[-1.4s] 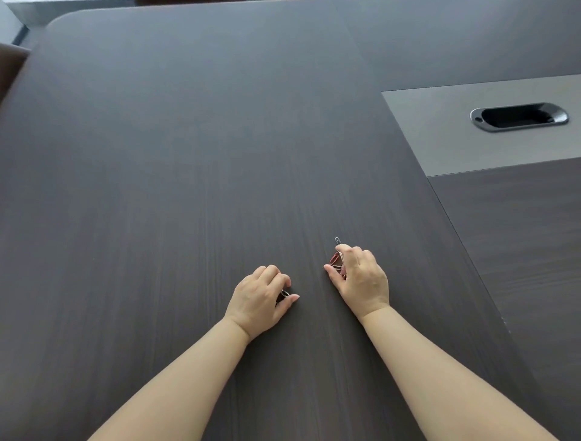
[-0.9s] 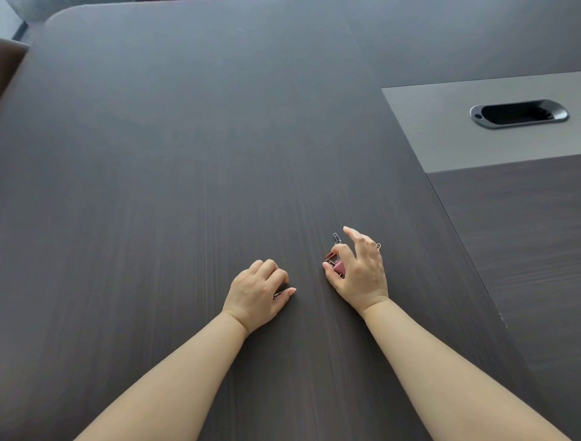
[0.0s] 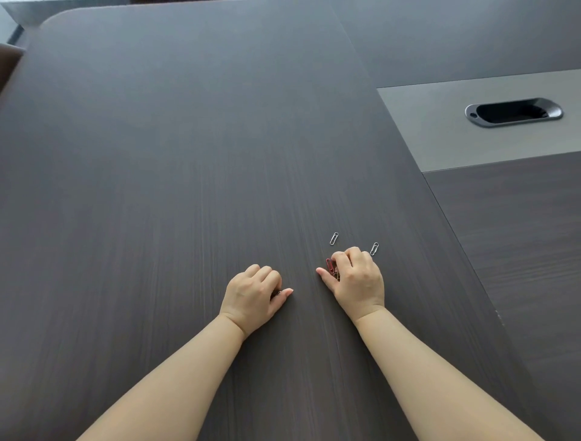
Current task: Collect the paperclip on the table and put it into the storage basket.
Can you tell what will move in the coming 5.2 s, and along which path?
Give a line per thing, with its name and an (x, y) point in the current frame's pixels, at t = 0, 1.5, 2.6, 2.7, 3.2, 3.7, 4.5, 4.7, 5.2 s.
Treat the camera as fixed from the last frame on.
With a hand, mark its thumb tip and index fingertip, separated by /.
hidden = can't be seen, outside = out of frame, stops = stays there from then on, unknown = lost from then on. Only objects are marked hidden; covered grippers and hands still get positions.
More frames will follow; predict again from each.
handful of pink and red clips: (332, 268) outside hidden hidden hidden hidden hidden hidden hidden
bunch of silver paperclips: hidden (340, 282) (340, 282) (340, 282) (340, 282) (340, 282) (352, 286) (346, 283) (347, 284)
silver paperclip: (334, 238) (334, 238) (334, 238) (334, 238) (334, 238) (334, 238) (326, 255) (323, 259) (311, 260)
silver paperclip: (374, 248) (374, 248) (374, 248) (374, 248) (374, 248) (374, 248) (362, 257) hidden hidden
left hand: (288, 284)/(270, 289) outside outside outside (260, 385)/(246, 313) (312, 306)/(301, 260) (322, 282)/(324, 265) (316, 287)/(326, 275) (302, 288)/(303, 256)
right hand: (323, 263)/(340, 264) outside outside (40, 397)/(63, 377) (343, 335)/(352, 301) (340, 279)/(370, 240) (353, 284)/(356, 260) (352, 282)/(352, 263) (346, 298)/(355, 273)

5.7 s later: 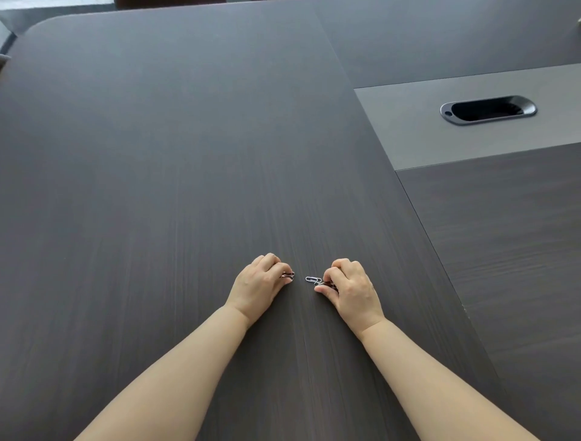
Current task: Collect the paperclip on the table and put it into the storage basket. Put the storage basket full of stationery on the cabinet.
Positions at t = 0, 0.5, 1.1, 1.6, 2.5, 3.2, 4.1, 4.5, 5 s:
red paperclip: (287, 275) (288, 281) (275, 286) (262, 291) (260, 290) hidden hidden hidden hidden
left hand: (289, 274)/(286, 274) (288, 294)/(279, 286) (286, 279)/(281, 279) (255, 278)/(257, 280) (259, 287)/(255, 285) (136, 343)/(161, 327) outside outside outside
right hand: (318, 288)/(330, 280) (316, 293)/(331, 289) (318, 300)/(327, 295) (335, 271)/(323, 274) (310, 280)/(311, 278) (241, 310)/(238, 326) outside outside outside

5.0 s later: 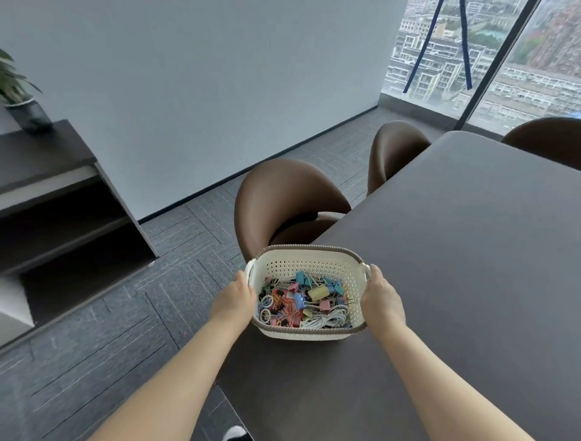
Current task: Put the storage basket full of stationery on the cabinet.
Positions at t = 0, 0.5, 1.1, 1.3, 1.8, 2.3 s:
white storage basket: (308, 293) (203, 239) (18, 192) outside outside outside
left hand: (248, 281)/(241, 283) (120, 222)/(118, 210) outside outside outside outside
right hand: (377, 288)/(373, 263) (230, 207)/(234, 193) (26, 142)/(28, 134) outside outside outside

